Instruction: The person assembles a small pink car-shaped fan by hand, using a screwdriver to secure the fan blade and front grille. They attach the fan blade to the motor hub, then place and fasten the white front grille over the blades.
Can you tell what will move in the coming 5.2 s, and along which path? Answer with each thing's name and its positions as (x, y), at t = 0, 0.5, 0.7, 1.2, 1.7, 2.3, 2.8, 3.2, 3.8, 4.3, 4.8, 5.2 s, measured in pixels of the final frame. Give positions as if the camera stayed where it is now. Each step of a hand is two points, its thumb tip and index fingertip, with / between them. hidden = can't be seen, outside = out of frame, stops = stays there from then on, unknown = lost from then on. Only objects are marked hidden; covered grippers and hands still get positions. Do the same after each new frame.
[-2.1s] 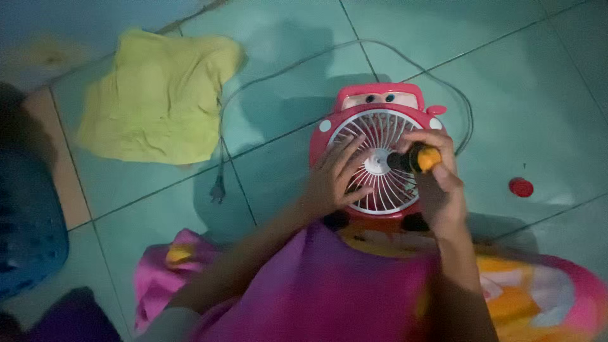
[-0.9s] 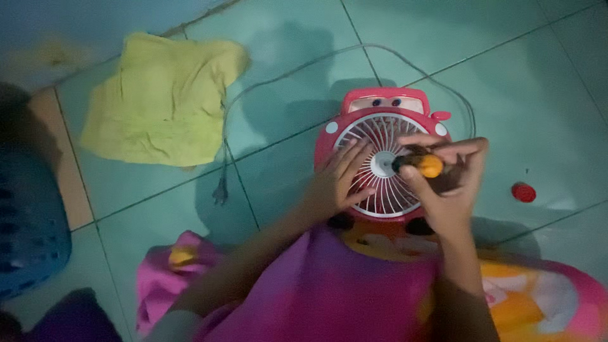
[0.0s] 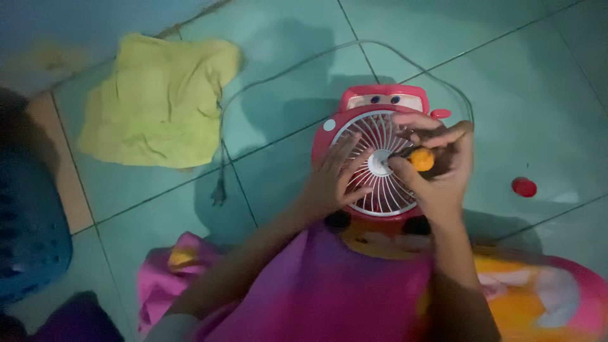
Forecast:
black screwdriver with orange cap: (412, 159) (417, 148) (415, 149) (410, 153) (413, 160) (414, 153) (410, 151) (403, 164) (414, 145) (431, 157) (391, 166) (414, 168)
left hand: (372, 190)/(371, 149) (372, 190)/(368, 144) (373, 191)/(370, 147) (371, 187)/(364, 145) (373, 188)/(369, 148) (370, 188)/(368, 148) (370, 190)/(370, 149) (367, 188)/(371, 154) (370, 190)/(365, 148) (364, 191)/(365, 167) (358, 183)/(358, 153) (358, 184)/(357, 154)
right hand: (394, 161)/(430, 146) (427, 153)/(418, 129) (404, 152)/(431, 135) (430, 161)/(408, 138) (396, 163)/(437, 149) (416, 161)/(426, 135) (435, 156)/(403, 127) (397, 173)/(416, 151) (430, 149)/(409, 121) (406, 144)/(439, 135) (386, 183)/(405, 153) (437, 185)/(436, 143)

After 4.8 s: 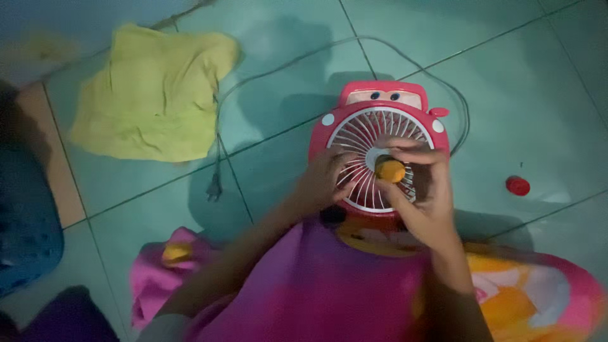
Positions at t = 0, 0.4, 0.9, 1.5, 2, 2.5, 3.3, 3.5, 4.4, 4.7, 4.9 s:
black screwdriver with orange cap: (389, 168) (411, 170) (416, 161) (404, 150) (385, 133) (394, 142) (420, 148) (425, 156) (418, 147) (424, 159) (415, 154)
pink car-shaped fan: (378, 155) (379, 155) (378, 155) (374, 154) (362, 142) (386, 158) (390, 154) (392, 155) (389, 152) stops
left hand: (354, 184)/(355, 154) (354, 185)/(353, 155) (354, 186)/(352, 156) (357, 196)/(350, 157) (363, 171)/(344, 128) (325, 198)/(351, 151) (382, 194)/(384, 138) (382, 195)/(387, 140) (373, 192)/(386, 142) stops
right hand: (383, 184)/(402, 155) (433, 187)/(433, 146) (421, 169)/(426, 151) (417, 135)/(410, 113) (408, 135)/(383, 121) (388, 146)/(412, 132) (416, 147)/(450, 130) (433, 156)/(461, 152) (407, 156)/(423, 136) (426, 176)/(438, 133) (424, 166)/(425, 125)

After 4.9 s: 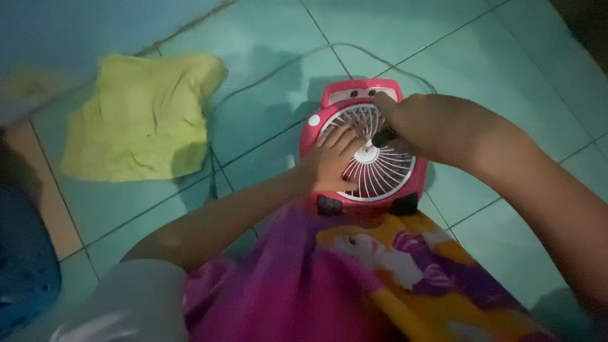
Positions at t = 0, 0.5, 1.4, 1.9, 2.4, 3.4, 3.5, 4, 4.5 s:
black screwdriver with orange cap: (386, 135) (392, 127) (393, 138) (396, 132) (399, 128) (393, 135) (395, 135) (396, 120) (396, 120)
left hand: (355, 186)/(366, 138) (352, 185)/(364, 141) (333, 141)/(336, 131) (327, 138)/(334, 134) (328, 141)/(337, 137) (326, 142)/(310, 123) (325, 142)/(309, 115) (326, 158)/(310, 118) (319, 151)/(305, 128)
right hand: (395, 144)/(391, 108) (394, 143)/(412, 105) (406, 144)/(415, 121) (394, 132)/(434, 137) (396, 137)/(422, 106) (386, 143)/(413, 113) (394, 151)/(407, 108) (391, 131)/(401, 102) (389, 132)/(396, 98)

